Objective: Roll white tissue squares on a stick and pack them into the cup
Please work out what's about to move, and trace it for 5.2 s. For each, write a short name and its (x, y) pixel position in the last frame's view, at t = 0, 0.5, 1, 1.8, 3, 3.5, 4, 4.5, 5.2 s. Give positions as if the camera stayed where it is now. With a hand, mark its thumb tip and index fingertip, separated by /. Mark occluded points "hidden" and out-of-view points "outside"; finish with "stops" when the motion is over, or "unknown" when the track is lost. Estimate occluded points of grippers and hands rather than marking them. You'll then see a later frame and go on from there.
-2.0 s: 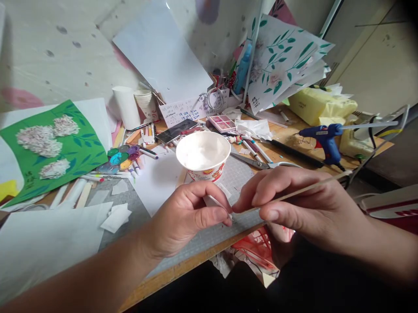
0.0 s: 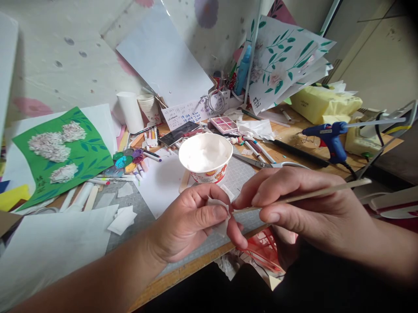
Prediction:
flat wooden stick with green print: (299, 197) (300, 198) (300, 197) (300, 198) (300, 198) (303, 199) (305, 203) (300, 197) (281, 162)
white tissue square: (221, 214) (223, 209) (224, 210) (224, 210) (224, 209) (225, 209) (226, 209) (234, 209) (218, 190)
left hand: (232, 209)/(228, 215) (236, 206)/(226, 214) (234, 207)/(227, 214) (234, 209)/(232, 213) (234, 208)/(230, 214) (237, 210)/(235, 215) (241, 213)/(229, 207) (239, 220)/(224, 227) (208, 183)/(207, 198)
right hand: (262, 224)/(265, 227) (262, 224)/(261, 227) (261, 221)/(265, 227) (260, 223)/(259, 222) (259, 223)/(256, 222) (257, 222)/(255, 232) (256, 221)/(255, 227) (254, 212)/(258, 221) (245, 175)/(249, 180)

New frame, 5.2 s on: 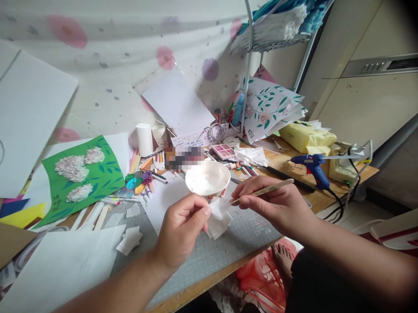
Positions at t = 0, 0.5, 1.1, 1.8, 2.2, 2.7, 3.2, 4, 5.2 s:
flat wooden stick with green print: (263, 191) (241, 165) (263, 166) (263, 217) (276, 208) (248, 206) (250, 210) (257, 213) (251, 208)
white tissue square: (219, 211) (211, 174) hidden hidden hidden hidden hidden hidden hidden
left hand: (211, 205)/(209, 218) (185, 182)/(187, 189) (205, 211)/(211, 211) (227, 229)/(229, 245) (229, 230)/(233, 235) (215, 221)/(216, 231) (208, 227)/(210, 232) (210, 221)/(216, 222) (228, 231)/(223, 203)
right hand: (238, 200)/(241, 204) (226, 168)/(226, 172) (242, 171)/(244, 176) (253, 218)/(255, 223) (269, 205)/(271, 210) (235, 213)/(233, 215) (238, 219)/(237, 220) (239, 219)/(234, 219) (237, 211)/(234, 219)

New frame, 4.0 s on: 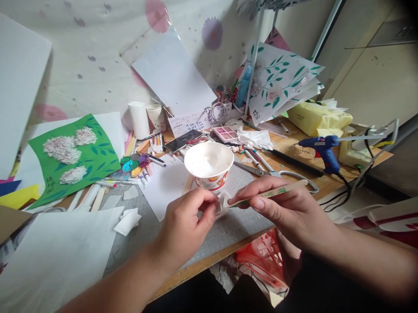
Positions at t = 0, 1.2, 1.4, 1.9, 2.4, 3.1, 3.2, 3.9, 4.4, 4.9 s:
flat wooden stick with green print: (268, 194) (260, 189) (261, 191) (274, 198) (273, 194) (272, 196) (272, 195) (275, 196) stops
left hand: (211, 203)/(217, 204) (232, 213)/(225, 185) (232, 212)/(229, 197) (227, 198)/(217, 211) (220, 198)/(219, 217) (220, 200)/(219, 219) stops
right hand: (247, 201)/(240, 200) (243, 192)/(239, 201) (243, 196)/(240, 206) (261, 204)/(250, 205) (256, 201)/(248, 199) (252, 203)/(244, 206) (252, 202)/(244, 205) (255, 202)/(248, 203) (256, 207)/(248, 210) (257, 209)/(249, 210)

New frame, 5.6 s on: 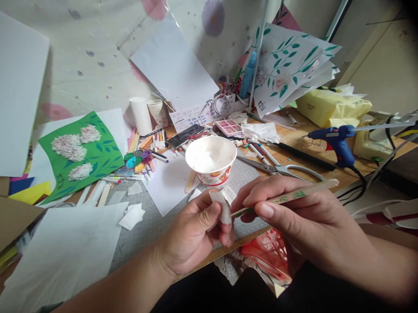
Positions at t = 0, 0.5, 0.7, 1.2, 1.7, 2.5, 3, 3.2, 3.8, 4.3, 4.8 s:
flat wooden stick with green print: (284, 198) (283, 194) (281, 192) (276, 195) (298, 178) (271, 202) (271, 193) (283, 159) (257, 141) (240, 144) (262, 168)
layered white tissue square: (222, 206) (199, 195) (205, 217) (206, 213) (194, 172) (220, 209) (219, 201) (216, 193) (215, 188) stops
thin white tissue square: hidden (228, 204) (230, 203) (226, 202) (247, 197) (233, 213) (226, 204) (235, 174) (214, 151) hidden hidden
left hand: (223, 200)/(222, 219) (213, 187)/(209, 204) (237, 219)/(225, 213) (224, 207)/(223, 217) (193, 165)/(188, 176) (224, 197)/(225, 217) (217, 200)/(218, 212) (209, 192)/(206, 207) (212, 188)/(204, 204) (214, 184)/(206, 198) (216, 185)/(216, 195)
right hand: (252, 209)/(246, 215) (248, 202)/(243, 212) (249, 200)/(246, 213) (242, 204)/(242, 219) (271, 184)/(264, 193) (242, 209)/(239, 215) (242, 199)/(239, 205) (254, 163)/(249, 170) (234, 143)/(230, 146) (225, 145)/(223, 155) (241, 173)/(230, 188)

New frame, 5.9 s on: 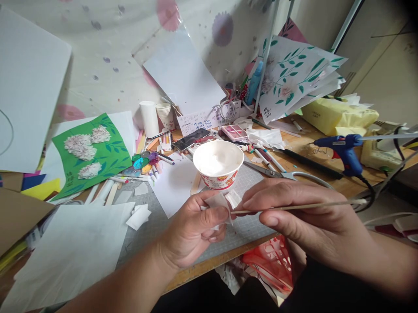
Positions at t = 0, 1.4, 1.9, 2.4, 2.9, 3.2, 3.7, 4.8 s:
flat wooden stick with green print: (298, 207) (287, 201) (297, 204) (303, 205) (294, 198) (303, 205) (298, 208) (298, 213)
layered white tissue square: (220, 205) (219, 208) (221, 209) (226, 214) (222, 211) (225, 211) (230, 229) (235, 235)
left hand: (233, 206)/(224, 218) (231, 204)/(223, 213) (231, 207)/(225, 220) (237, 212)/(233, 220) (238, 212)/(239, 214) (236, 211)/(234, 212) (240, 229)/(236, 229) (239, 229)/(236, 240)
right hand: (254, 219)/(240, 216) (254, 215)/(245, 213) (253, 218)/(244, 212) (259, 219)/(246, 213) (256, 211)/(249, 212) (263, 218)/(251, 217) (265, 228)/(253, 227) (264, 234)/(256, 237)

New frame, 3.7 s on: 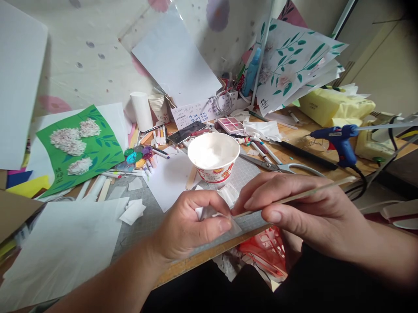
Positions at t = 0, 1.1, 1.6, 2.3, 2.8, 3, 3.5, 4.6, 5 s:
flat wooden stick with green print: (294, 197) (294, 203) (294, 204) stops
layered white tissue square: (224, 221) (229, 228) stops
left hand: (234, 221)/(231, 221) (233, 221)/(230, 232) (234, 223)/(230, 230) (234, 226)/(230, 230) (235, 226)/(229, 230) (235, 226)/(229, 229) (235, 228)/(231, 231) (240, 230)/(228, 231) (238, 235)/(229, 235)
right hand: (260, 219)/(247, 219) (258, 226)/(249, 228) (258, 230)/(250, 230) (258, 230)/(251, 233) (258, 231)/(250, 235) (259, 231)/(251, 235) (260, 231)/(252, 235) (262, 231)/(252, 235) (258, 235)/(248, 235)

